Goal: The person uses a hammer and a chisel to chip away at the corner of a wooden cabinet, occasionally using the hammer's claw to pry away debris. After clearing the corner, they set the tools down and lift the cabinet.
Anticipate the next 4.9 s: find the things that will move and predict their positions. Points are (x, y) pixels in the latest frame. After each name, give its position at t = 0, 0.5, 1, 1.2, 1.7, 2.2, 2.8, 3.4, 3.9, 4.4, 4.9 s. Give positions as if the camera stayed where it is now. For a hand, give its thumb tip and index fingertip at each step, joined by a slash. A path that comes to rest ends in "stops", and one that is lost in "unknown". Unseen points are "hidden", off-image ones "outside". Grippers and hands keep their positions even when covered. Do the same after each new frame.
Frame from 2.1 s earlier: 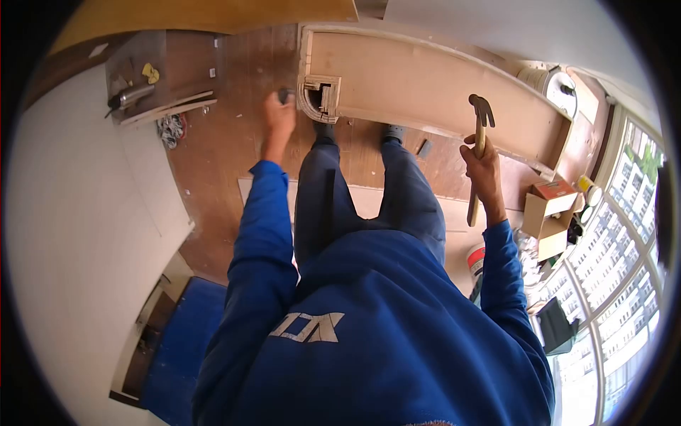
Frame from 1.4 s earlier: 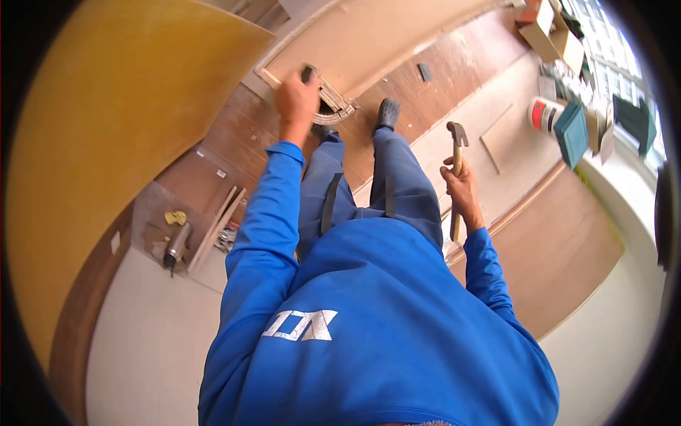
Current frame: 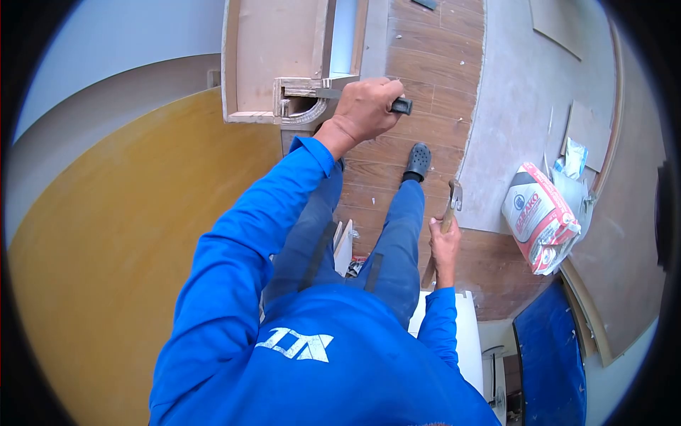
claw hammer with wooden handle: (448, 218) (476, 180) (461, 151) (412, 137) (413, 140) (450, 161) (454, 160) (457, 165) (459, 163) (404, 147) (426, 153)
chisel with black handle: (351, 98) (353, 96) (356, 97) (354, 97) (336, 99) (359, 103) (356, 102) (361, 98) (359, 101) stops
left hand: (401, 100)/(392, 98) (402, 92)/(388, 93) (396, 97)/(388, 94) (395, 97)/(387, 93) (377, 101)/(368, 96) (393, 106)/(386, 101) (391, 104)/(385, 100) (402, 94)/(388, 96) (402, 96)/(384, 99) (390, 102)/(383, 99) (394, 105)/(388, 100)
right hand: (432, 218)/(435, 217) (449, 168)/(452, 170) (427, 138)/(427, 140) (400, 138)/(404, 136) (391, 134)/(396, 134) (428, 151)/(432, 153) (432, 149)/(436, 152) (438, 155)/(441, 156) (437, 151)/(441, 154) (395, 148)/(399, 147) (406, 144)/(411, 143)

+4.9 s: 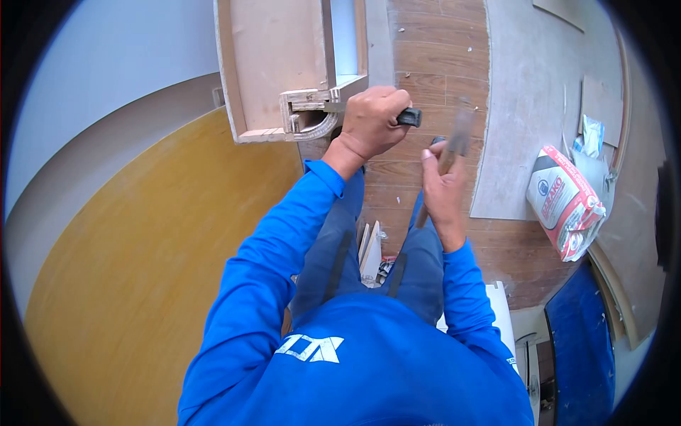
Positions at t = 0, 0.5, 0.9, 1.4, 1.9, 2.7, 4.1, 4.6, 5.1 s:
claw hammer with wooden handle: (448, 157) (457, 157) (459, 155) (470, 160) (404, 141) (469, 158) (445, 145) (458, 149) (477, 158)
chisel with black handle: (371, 112) (370, 112) (368, 109) (367, 113) (339, 111) (363, 109) (361, 108) (363, 130) (361, 115)
left hand: (409, 109)/(402, 105) (409, 107)/(401, 103) (409, 109)/(400, 104) (403, 112)/(394, 109) (384, 112)/(377, 111) (403, 108)/(394, 105) (401, 104)/(392, 102) (401, 135)/(392, 131) (403, 104)/(388, 110)
right hand: (426, 150)/(431, 148) (431, 148)/(435, 151) (432, 145)/(435, 147) (424, 149)/(428, 152) (400, 154)/(407, 152) (443, 152)/(449, 154) (422, 139)/(427, 142) (426, 144)/(432, 146) (451, 144)/(455, 150)

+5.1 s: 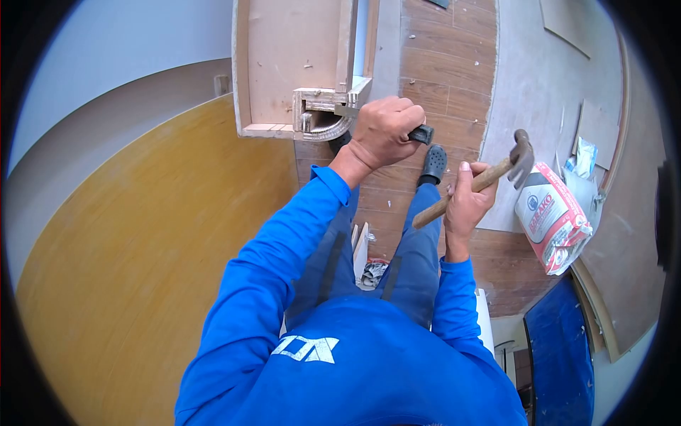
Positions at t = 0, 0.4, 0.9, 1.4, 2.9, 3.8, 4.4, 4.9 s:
claw hammer with wooden handle: (486, 177) (449, 178) (477, 182) (424, 175) (483, 180) (412, 155) (450, 166) (432, 171)
chisel with black handle: (381, 122) (378, 123) (375, 124) (372, 124) (372, 119) (362, 118) stops
left hand: (423, 117)/(409, 122) (413, 125)/(408, 123) (411, 126)/(405, 124) (406, 126)/(400, 124) (409, 123)/(403, 120) (401, 120)/(393, 116) (399, 117)/(391, 114) (394, 120)/(386, 115)
right hand: (464, 161)/(467, 167) (423, 167)/(427, 171) (448, 167)/(451, 171) (410, 161)/(418, 159) (455, 162)/(459, 167) (398, 160)/(408, 160) (417, 154)/(421, 158) (410, 154)/(415, 155)

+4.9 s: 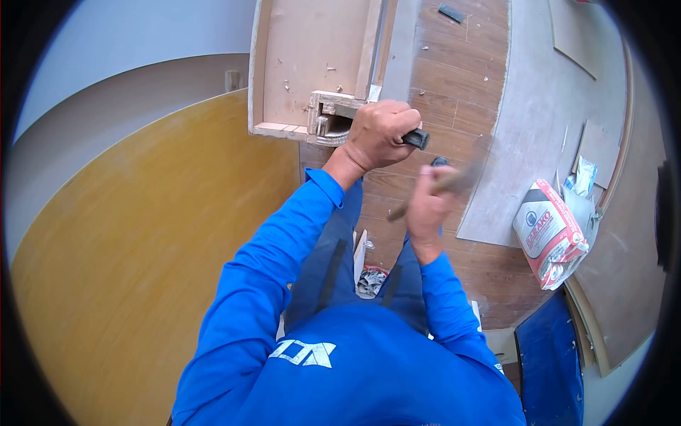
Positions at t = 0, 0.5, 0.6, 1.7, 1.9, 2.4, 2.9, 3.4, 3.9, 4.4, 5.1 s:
claw hammer with wooden handle: (447, 183) (418, 162) (426, 173) (419, 176) (443, 189) (453, 192) (420, 176) (448, 188) (474, 186) (415, 162) (475, 189)
chisel with black handle: (379, 125) (361, 124) (364, 127) (377, 130) (379, 131) (375, 130) (372, 130) (374, 140) (378, 123) (365, 119) (383, 127)
left hand: (413, 131)/(407, 125) (403, 131)/(389, 125) (407, 140)/(396, 133) (414, 138)/(408, 134) (417, 137)/(409, 133) (412, 138)/(402, 133) (408, 138)/(399, 132) (414, 147)/(405, 145) (415, 130)/(406, 126) (406, 125)/(397, 120) (419, 135)/(412, 131)
right hand: (426, 165)/(431, 166) (405, 165)/(411, 163) (412, 170)/(417, 169) (403, 175)/(411, 173) (415, 179)/(422, 180) (423, 176)/(428, 178) (403, 174)/(408, 171) (423, 176)/(427, 181) (441, 170)/(446, 177) (403, 166)/(408, 165) (448, 175)/(452, 183)

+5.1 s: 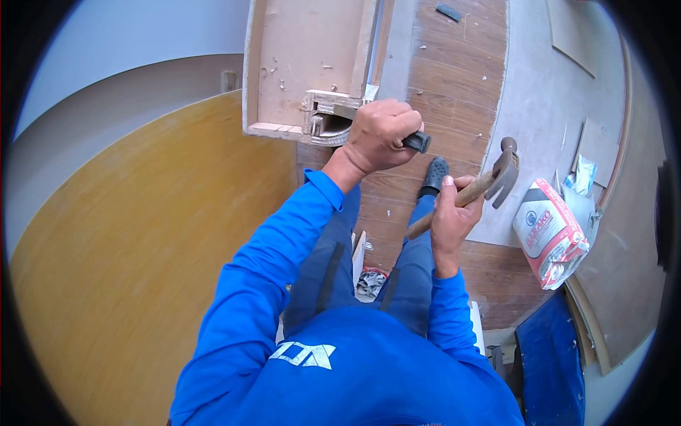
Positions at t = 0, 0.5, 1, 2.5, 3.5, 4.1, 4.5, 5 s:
claw hammer with wooden handle: (475, 189) (425, 184) (466, 191) (437, 175) (465, 135) (490, 130) (508, 154) (456, 128)
chisel with black handle: (379, 126) (376, 125) (343, 150) (293, 168) (335, 186) (400, 118) (394, 113) (389, 111)
left hand: (416, 134)/(409, 129) (409, 129)/(400, 126) (388, 128)/(374, 125) (312, 150)/(299, 128) (358, 174)/(363, 168) (441, 118)/(431, 113) (437, 112)/(426, 107) (430, 111)/(422, 105)
right hand: (447, 174)/(451, 183) (411, 169)/(418, 166) (444, 183)/(447, 188) (434, 191)/(442, 188) (445, 126)/(448, 125) (472, 119)/(475, 119) (481, 133)/(484, 129) (438, 130)/(441, 126)

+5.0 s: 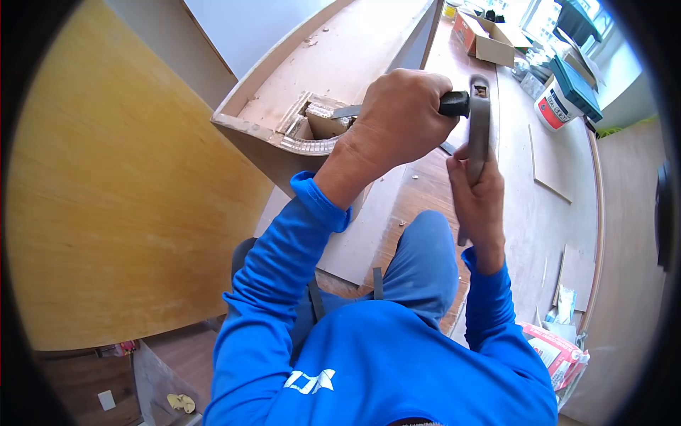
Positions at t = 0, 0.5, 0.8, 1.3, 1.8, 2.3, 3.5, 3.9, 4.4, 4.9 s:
claw hammer with wooden handle: (477, 149) (500, 165) (508, 171) (453, 139) (503, 166) (486, 174) (490, 216) (429, 207) (473, 233) (491, 229)
chisel with black handle: (400, 108) (386, 107) (387, 107) (368, 102) (395, 133) (363, 144) (329, 158) (337, 152) (342, 150) (326, 160)
left hand: (451, 105)/(441, 101) (441, 106)/(428, 104) (439, 104)/(425, 103) (420, 98)/(406, 98) (464, 146)/(445, 130) (427, 155)/(412, 146) (389, 157)/(355, 158) (394, 164)/(377, 152) (394, 161)/(380, 149) (382, 160)/(353, 163)
right hand: (453, 155)/(456, 152) (467, 160)/(472, 161) (477, 164)/(482, 163) (437, 144)/(441, 144) (466, 164)/(474, 157) (454, 164)/(459, 166) (438, 191)/(454, 190) (403, 208)/(412, 198) (423, 208)/(432, 206) (442, 203)/(455, 201)

